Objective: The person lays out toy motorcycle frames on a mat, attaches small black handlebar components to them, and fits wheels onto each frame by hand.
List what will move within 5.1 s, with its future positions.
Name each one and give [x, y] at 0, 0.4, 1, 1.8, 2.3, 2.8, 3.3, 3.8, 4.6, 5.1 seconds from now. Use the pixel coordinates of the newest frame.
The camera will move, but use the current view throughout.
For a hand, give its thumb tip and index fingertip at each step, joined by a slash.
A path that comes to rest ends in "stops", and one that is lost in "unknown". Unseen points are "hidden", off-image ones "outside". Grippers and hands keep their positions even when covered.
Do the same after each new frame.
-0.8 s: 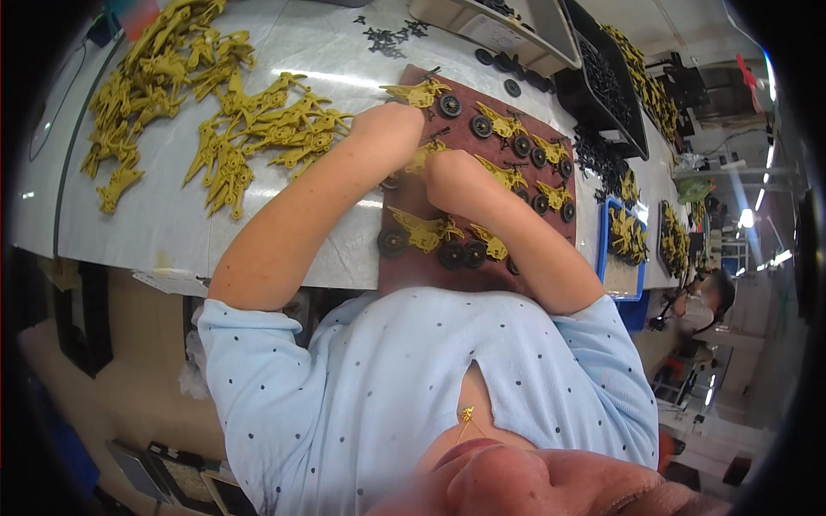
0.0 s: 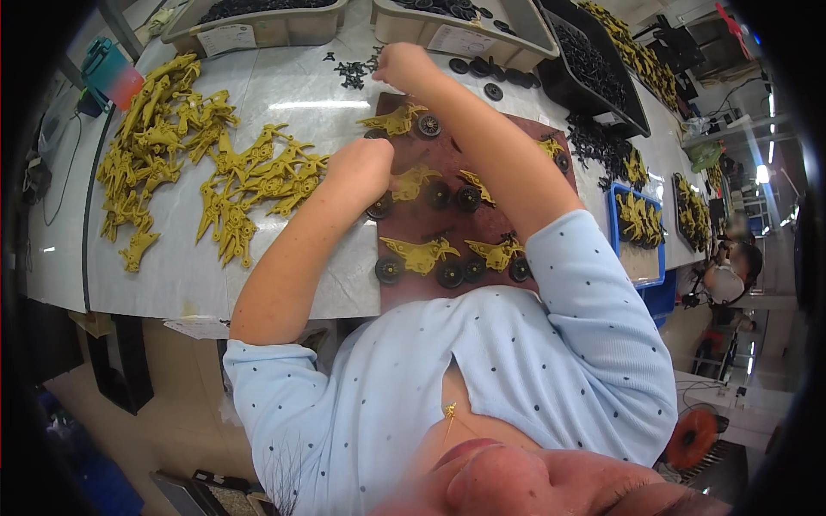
small black plastic part: [376, 67] [494, 169] [495, 206] hidden hidden [494, 212] stops
small black plastic part: hidden hidden hidden hidden hidden [325, 58] [534, 157] [579, 201] [550, 211] hidden
left hand: [392, 188]/[379, 175] [411, 165]/[407, 154] [473, 177]/[473, 174] [480, 177]/[480, 176] [466, 130]/[453, 124] [345, 86]/[333, 79] [521, 169]/[531, 149] [573, 212]/[579, 193] [525, 191]/[523, 181] [532, 185]/[530, 182]
right hand: [369, 80]/[381, 70] [497, 177]/[498, 169] [499, 210]/[503, 209] [497, 210]/[500, 214] [496, 211]/[497, 209] [528, 179]/[534, 191] [561, 178]/[548, 158] [584, 210]/[583, 197] [552, 215]/[552, 212] [548, 209]/[549, 212]

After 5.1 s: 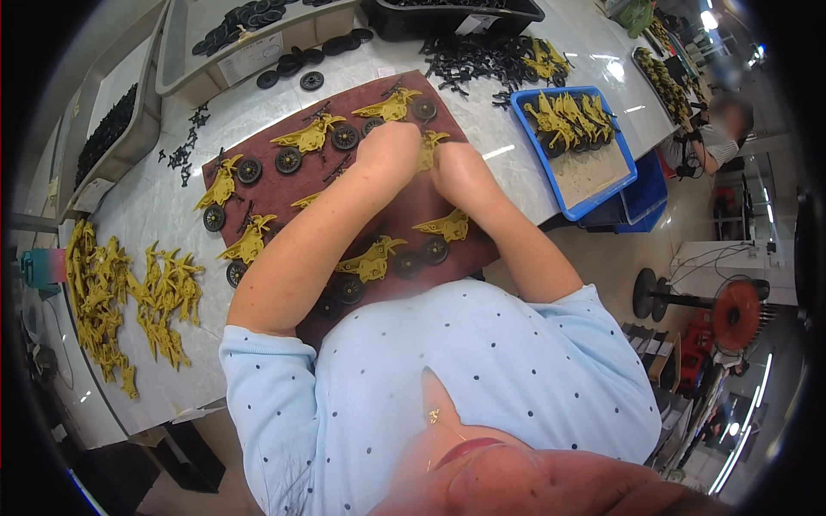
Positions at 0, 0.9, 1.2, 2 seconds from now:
small black plastic part: hidden [186, 174] [190, 193] [268, 308]
left hand: [402, 151]/[402, 148] [189, 179]/[182, 171] [184, 202]/[179, 198] [270, 317]/[263, 314]
right hand: [438, 165]/[442, 167] [339, 176]/[342, 168] [216, 165]/[219, 157] [317, 300]/[307, 289]

